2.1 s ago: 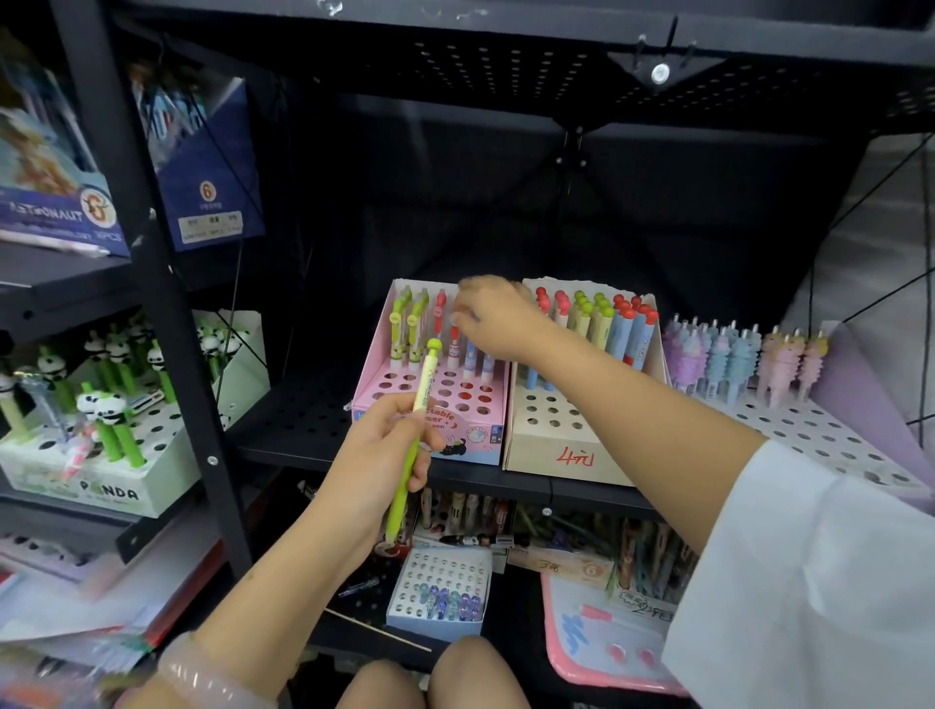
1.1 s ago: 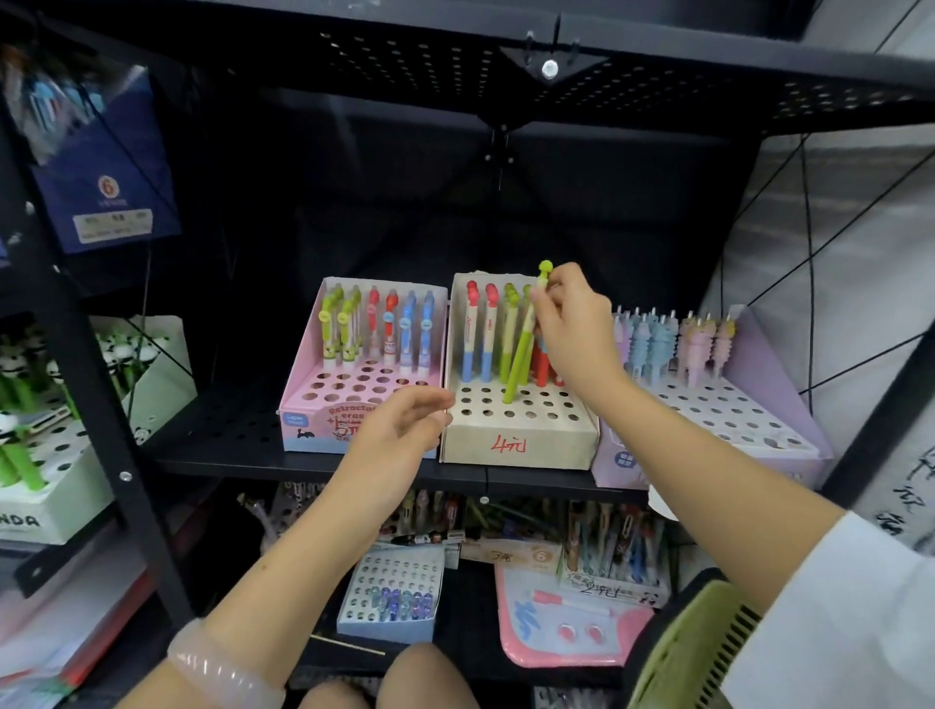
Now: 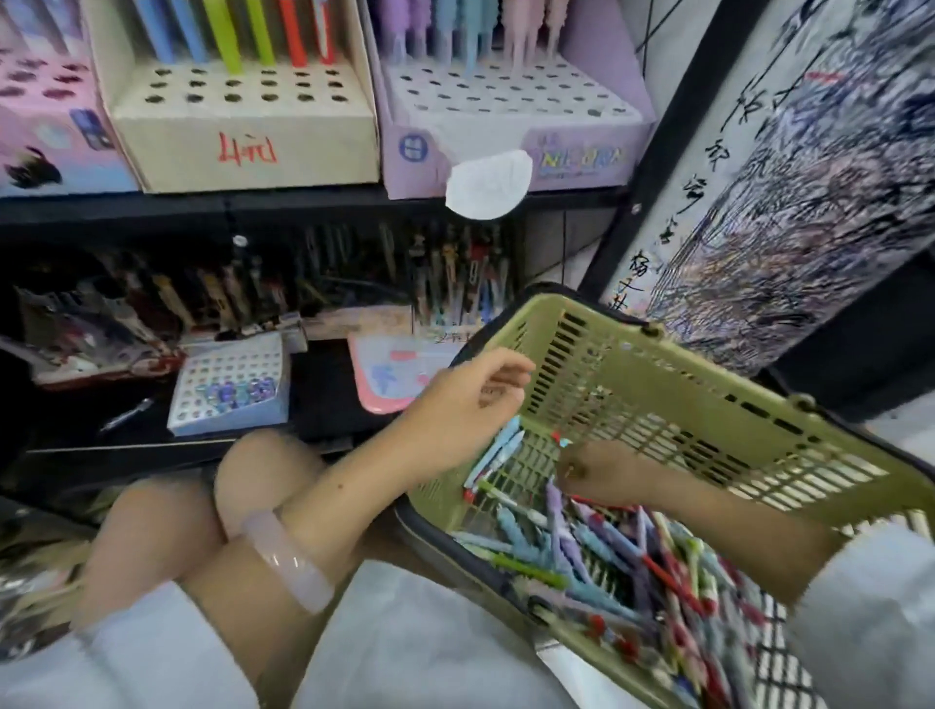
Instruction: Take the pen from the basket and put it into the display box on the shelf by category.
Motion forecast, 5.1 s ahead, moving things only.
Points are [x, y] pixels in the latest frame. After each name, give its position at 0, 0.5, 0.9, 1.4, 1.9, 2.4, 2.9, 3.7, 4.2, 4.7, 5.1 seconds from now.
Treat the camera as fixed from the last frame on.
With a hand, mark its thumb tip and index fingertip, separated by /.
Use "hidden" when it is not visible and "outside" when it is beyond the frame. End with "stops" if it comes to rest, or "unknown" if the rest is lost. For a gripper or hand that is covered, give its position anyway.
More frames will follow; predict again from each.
green retractable eraser pen: hidden hidden [509, 489] [605, 321] [614, 230] [464, 206] [248, 152] outside outside outside outside
purple unicorn pen: hidden hidden hidden [569, 341] [550, 237] hidden hidden outside outside outside outside
blue unicorn pen: hidden hidden hidden [599, 375] [571, 291] [453, 232] [273, 232] outside outside outside outside
blue unicorn pen: hidden hidden [521, 514] [529, 491] [503, 367] [431, 319] [243, 247] outside outside outside outside
purple unicorn pen: hidden hidden hidden [556, 397] [503, 343] [380, 242] hidden hidden outside outside outside
left hand: [522, 388]/[542, 370] [531, 416]/[551, 407] [529, 412]/[552, 406] [603, 383]/[586, 362] [556, 373]/[574, 325] [436, 227]/[469, 204] [254, 156]/[291, 161] outside outside outside outside
right hand: [556, 480]/[572, 492] [511, 586]/[498, 503] [524, 539]/[512, 477] [570, 376]/[548, 334] [536, 283]/[533, 263] [420, 249]/[406, 174] [259, 146]/[230, 170] outside outside outside outside

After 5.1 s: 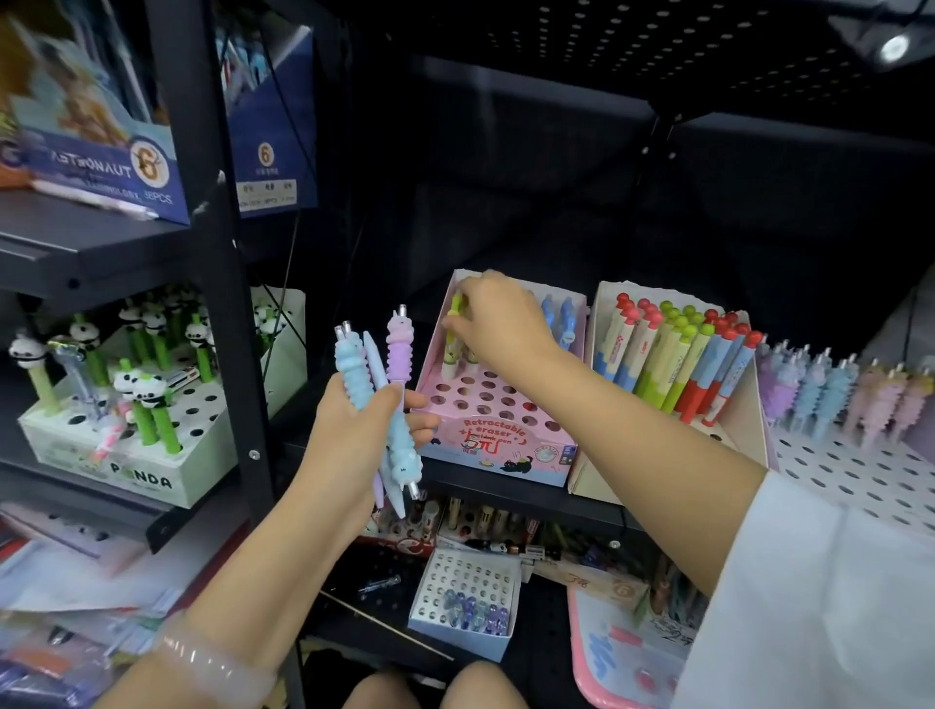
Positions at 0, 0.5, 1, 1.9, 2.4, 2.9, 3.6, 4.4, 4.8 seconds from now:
purple unicorn pen: [397, 373] [521, 365] [833, 345] [812, 391] hidden hidden [791, 402] stops
blue unicorn pen: [394, 424] [471, 431] [666, 459] [700, 464] [706, 437] [895, 385] [881, 380] [855, 406] hidden
blue unicorn pen: [365, 409] [447, 417] [653, 434] [675, 443] [670, 439] [737, 481] [734, 470] [731, 456] [787, 442]
purple unicorn pen: [441, 415] [453, 413] [536, 419] [690, 430] [680, 438] [754, 479] [727, 467] [723, 456] [762, 466]
left hand: [395, 380]/[406, 384] [474, 389]/[480, 385] [682, 415]/[682, 404] [715, 420]/[733, 444] [699, 392]/[711, 396] [779, 442]/[786, 463] [765, 448]/[756, 444] [742, 426]/[753, 421] [785, 429]/[795, 430]
right hand: [442, 310]/[457, 292] [529, 299]/[529, 308] [880, 289]/[881, 296] [824, 368]/[829, 363] [779, 433]/[769, 375] [910, 370]/[915, 368] [897, 351]/[906, 358] [900, 430]/[895, 383] [802, 381]/[789, 389]

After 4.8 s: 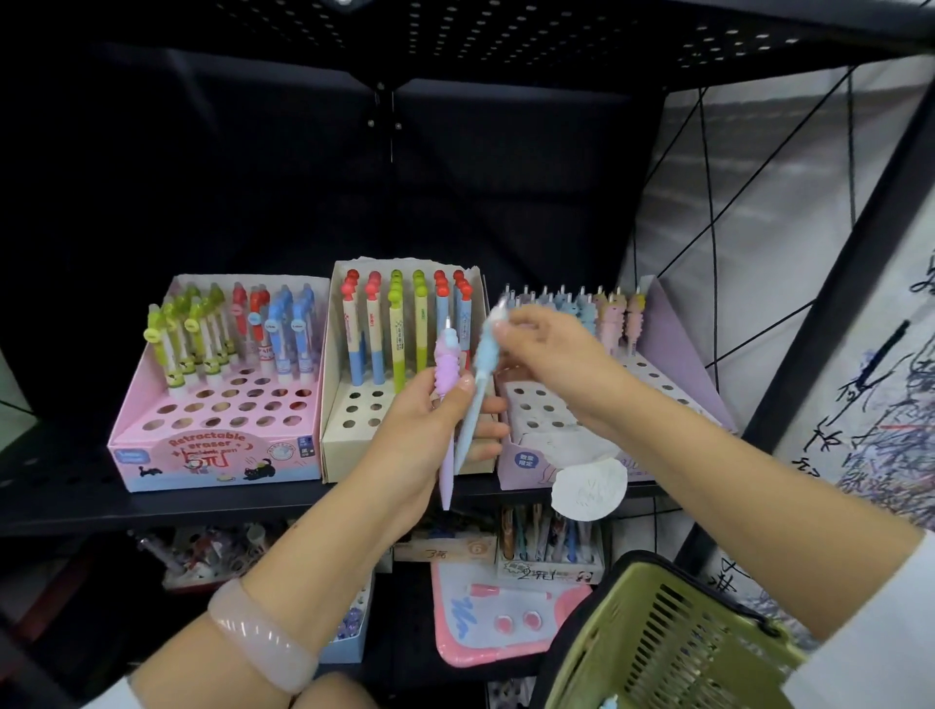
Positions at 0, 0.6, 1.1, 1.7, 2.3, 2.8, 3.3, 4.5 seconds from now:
blue unicorn pen: [481, 380] [573, 320] [554, 340] stops
purple unicorn pen: [447, 409] [437, 408] [450, 398] [553, 305] [520, 349] stops
left hand: [473, 369]/[485, 368] [438, 383]/[461, 389] [446, 384]/[463, 376] [455, 394]/[464, 361] [456, 411]/[463, 377] [554, 642]/[580, 634] [585, 704]/[600, 683] [542, 700]/[590, 690]
right hand: [489, 321]/[481, 331] [572, 286]/[587, 282] [561, 338]/[571, 335] [567, 257]/[566, 260] [513, 341]/[522, 341] [579, 624]/[590, 644] outside outside

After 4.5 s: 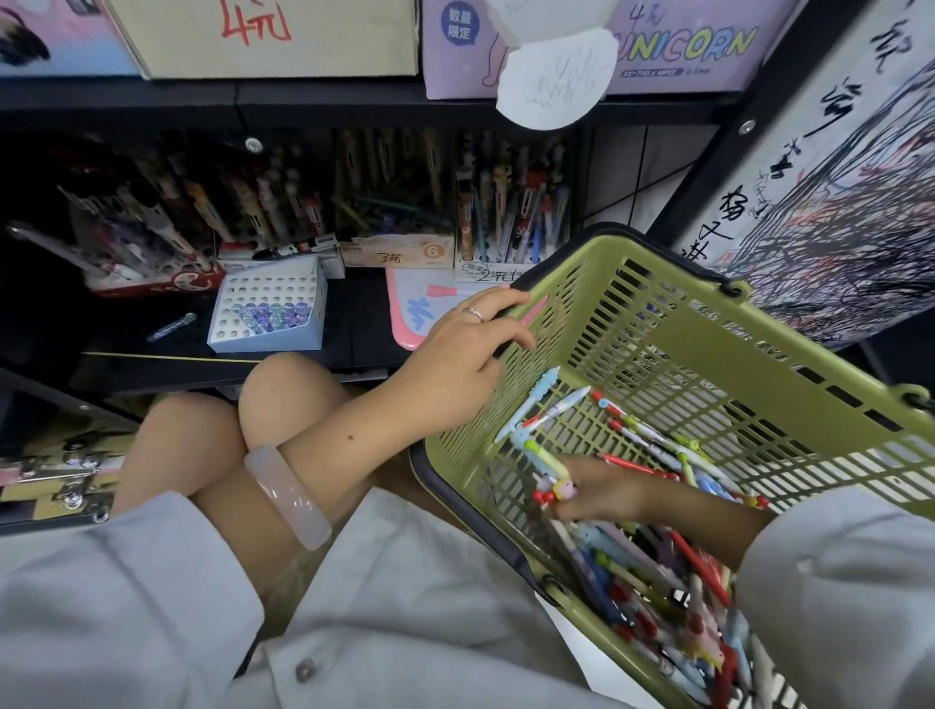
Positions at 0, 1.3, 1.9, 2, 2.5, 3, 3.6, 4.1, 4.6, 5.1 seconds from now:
green and cream pen: [544, 458] [680, 155] outside outside [199, 51] outside outside outside outside outside
blue unicorn pen: hidden [639, 159] outside outside outside outside outside outside outside outside
purple unicorn pen: hidden [573, 239] [446, 92] [415, 74] outside hidden hidden hidden hidden hidden
pink unicorn pen: [560, 487] [602, 298] [479, 179] [454, 157] [220, 76] outside outside outside outside outside
blue and white pen with red top: [545, 497] [565, 324] [434, 222] [407, 210] [206, 142] [5, 37] [17, 37] [65, 32] [31, 43] outside
left hand: [479, 349]/[529, 342] [635, 309]/[651, 268] [513, 196]/[478, 196] [488, 184]/[448, 186] [264, 55]/[276, 83] outside outside outside outside outside
right hand: [541, 515]/[529, 495] [575, 193]/[568, 206] outside outside outside outside outside outside outside outside

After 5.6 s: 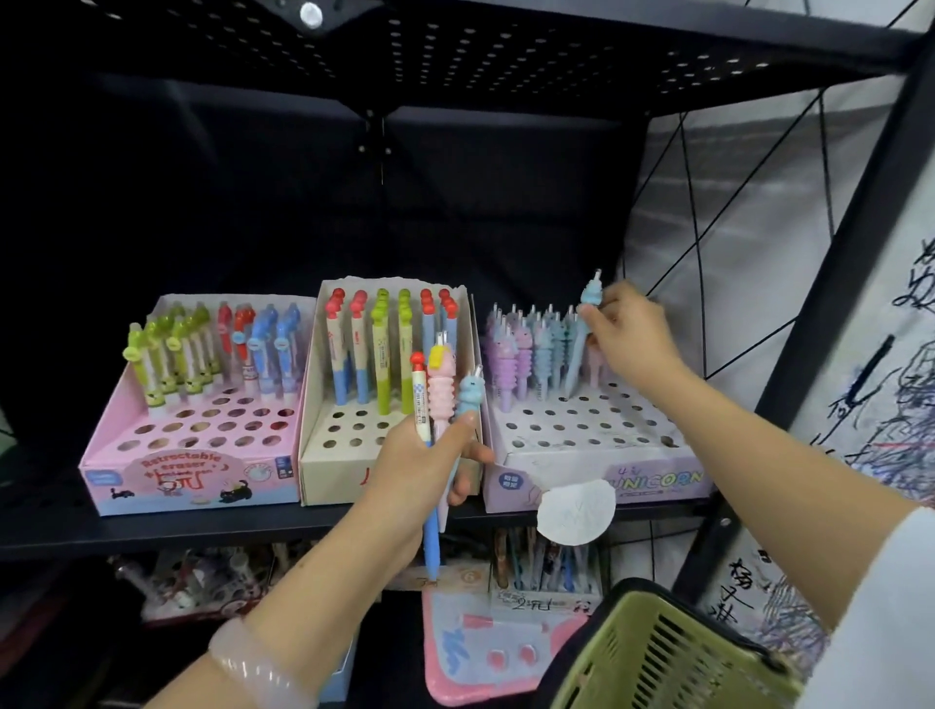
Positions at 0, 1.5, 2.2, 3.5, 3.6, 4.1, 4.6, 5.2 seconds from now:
blue unicorn pen: [583, 330] [562, 361] stops
blue unicorn pen: [462, 431] [596, 342] [582, 360] stops
purple unicorn pen: hidden [443, 397] [449, 409] [526, 371] stops
pink unicorn pen: [441, 417] [419, 425] [422, 422] [424, 408] [449, 410] [641, 323] [626, 343] [615, 350]
blue and white pen with red top: [427, 460] [402, 474] [400, 478] [396, 479] [421, 480] [435, 439] [433, 429] [387, 404]
left hand: [469, 407]/[477, 406] [442, 417]/[448, 417] [446, 411]/[458, 410] [419, 410]/[433, 410] [443, 410]/[457, 415] [437, 401]/[453, 401] [431, 412]/[445, 411] [390, 401]/[402, 388]
right hand: [580, 302]/[589, 303] [590, 303]/[599, 310] [445, 363]/[442, 381] [520, 343]/[529, 379] [466, 356]/[459, 377] [652, 284]/[670, 285] [614, 335]/[626, 335] [401, 347]/[396, 360]

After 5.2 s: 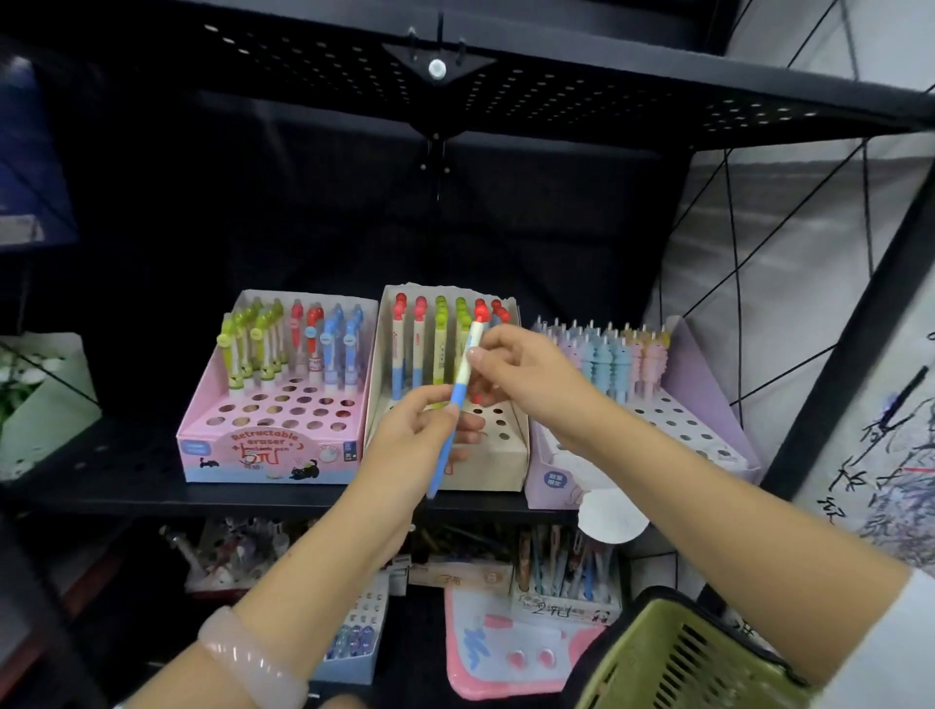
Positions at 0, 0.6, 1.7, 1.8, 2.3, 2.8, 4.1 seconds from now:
blue and white pen with red top: [457, 398] [402, 336] [392, 355] stops
bunch of assorted pens: hidden hidden hidden hidden outside outside [664, 702]
left hand: [454, 397]/[468, 385] [299, 401]/[308, 369] [629, 701]/[661, 703] outside outside outside outside/[707, 690]
right hand: [467, 349]/[463, 360] [401, 299]/[412, 305] outside outside outside outside [628, 624]/[646, 619]

